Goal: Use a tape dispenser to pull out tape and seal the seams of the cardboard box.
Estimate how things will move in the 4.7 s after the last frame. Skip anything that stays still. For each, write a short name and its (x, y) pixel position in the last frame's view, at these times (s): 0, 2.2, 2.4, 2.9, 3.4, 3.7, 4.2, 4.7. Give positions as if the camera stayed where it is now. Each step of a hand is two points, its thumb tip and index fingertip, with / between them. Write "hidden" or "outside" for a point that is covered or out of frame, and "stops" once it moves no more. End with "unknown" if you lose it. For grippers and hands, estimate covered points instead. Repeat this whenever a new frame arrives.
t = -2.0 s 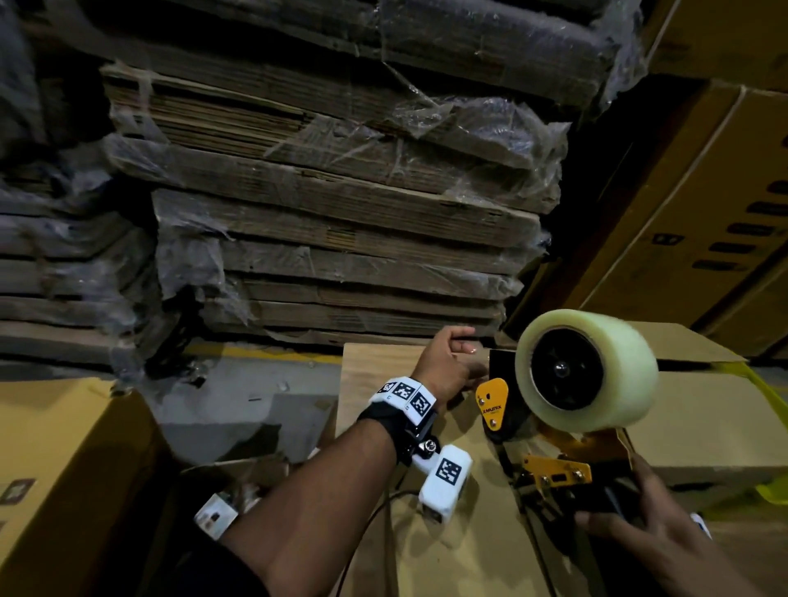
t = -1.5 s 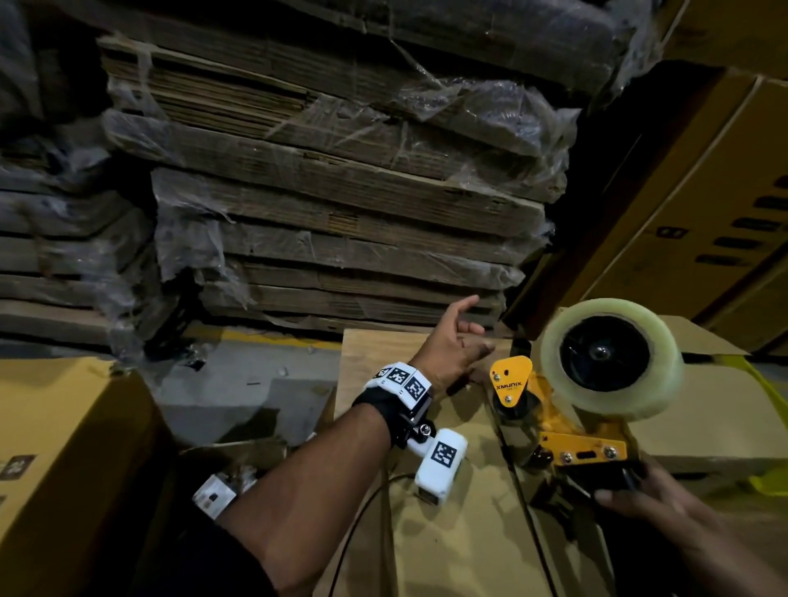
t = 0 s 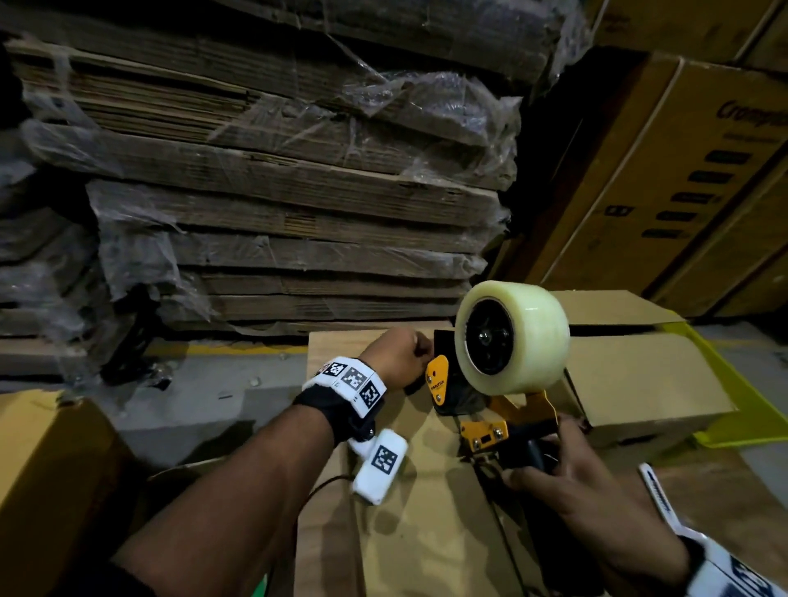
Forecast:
orange tape dispenser with clear tape roll: (502, 388) (596, 530) (609, 541) (599, 573) hidden hidden hidden hidden
left hand: (426, 355)/(427, 374) (426, 531)/(484, 408) (435, 535)/(485, 435) (449, 544)/(490, 444) unknown
right hand: (504, 469)/(511, 419) outside/(607, 563) outside/(608, 579) outside unknown

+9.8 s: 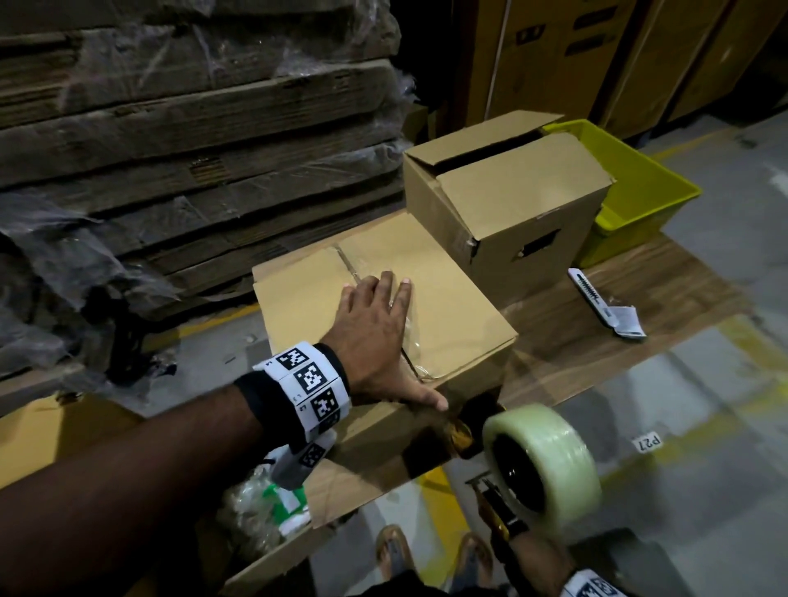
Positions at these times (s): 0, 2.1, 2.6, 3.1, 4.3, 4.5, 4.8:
orange tape dispenser with clear tape roll: hidden hidden hidden (532, 509) (557, 407) (564, 398) (573, 372)

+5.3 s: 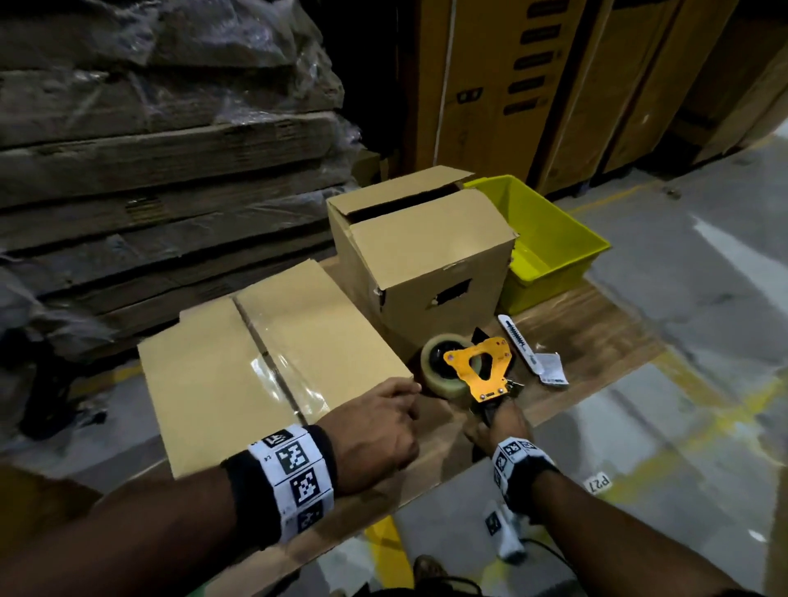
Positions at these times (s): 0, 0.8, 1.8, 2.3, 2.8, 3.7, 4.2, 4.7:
cardboard box with flat closed flaps: (273, 369) (273, 369) (276, 386) (278, 384) (282, 386) (281, 387) (273, 388) (275, 390)
left hand: (404, 456)/(391, 460) (397, 475)/(390, 465) (330, 457)/(341, 372) (334, 458)/(340, 371) (323, 472)/(333, 373) (322, 476)/(338, 371) (333, 461)/(322, 359) (244, 420)/(163, 386)
right hand: (473, 428)/(501, 414) (401, 500)/(404, 491) (372, 581)/(381, 569) (339, 494)/(345, 505) (338, 479)/(362, 492) (353, 509)/(333, 499) (367, 441)/(351, 417) (366, 392)/(363, 363)

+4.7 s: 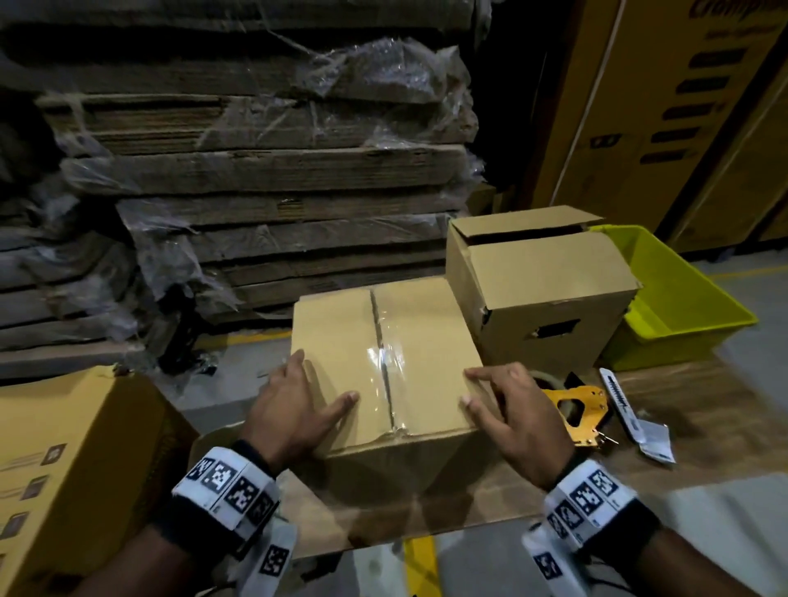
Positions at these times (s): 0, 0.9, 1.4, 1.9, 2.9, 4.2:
orange tape dispenser with clear tape roll: (574, 414) (574, 414) (574, 414) (566, 414) (600, 425) (537, 338)
cardboard box with flat closed flaps: (384, 375) (382, 397) (382, 386) (378, 379) (368, 327) (368, 327)
left hand: (357, 393)/(299, 349) (367, 401)/(344, 344) (367, 379)/(355, 328) (483, 391)/(468, 324) (496, 368)/(491, 314) (568, 204)/(563, 237)
right hand: (466, 398)/(466, 372) (441, 343)/(450, 309) (455, 370)/(458, 352) (566, 459)/(586, 454) (606, 521)/(615, 487) (639, 383)/(630, 348)

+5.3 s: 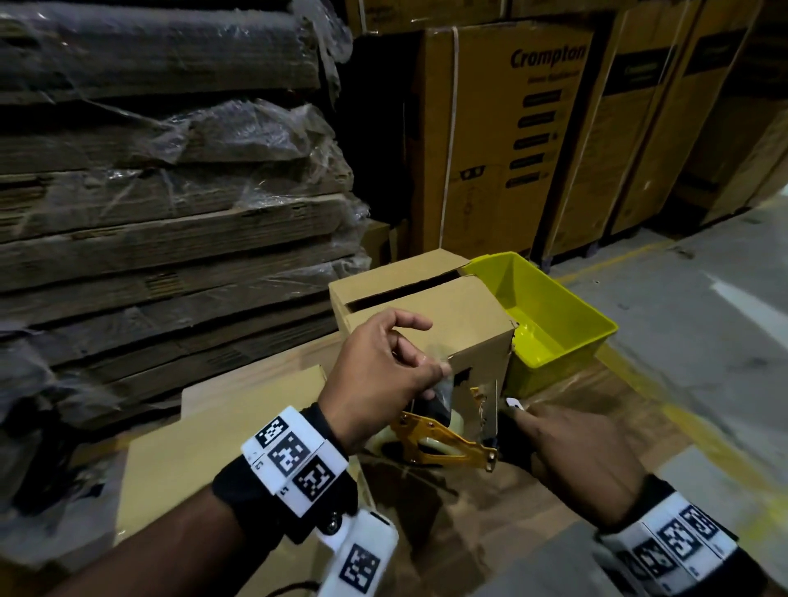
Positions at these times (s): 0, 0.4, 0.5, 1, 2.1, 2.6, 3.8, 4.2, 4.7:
orange tape dispenser with clear tape roll: (446, 431) (430, 486) (434, 480) (457, 445) (371, 366) (331, 325) (336, 363) (353, 376) (338, 384)
left hand: (450, 366)/(432, 321) (437, 416)/(431, 376) (433, 425)/(427, 386) (366, 446)/(365, 438) (319, 367)/(327, 363) (314, 348)/(315, 338) (305, 359)/(308, 351) (317, 362)/(318, 356) (315, 366)/(324, 356)
right hand: (508, 470)/(509, 434) (504, 538)/(518, 528) unknown

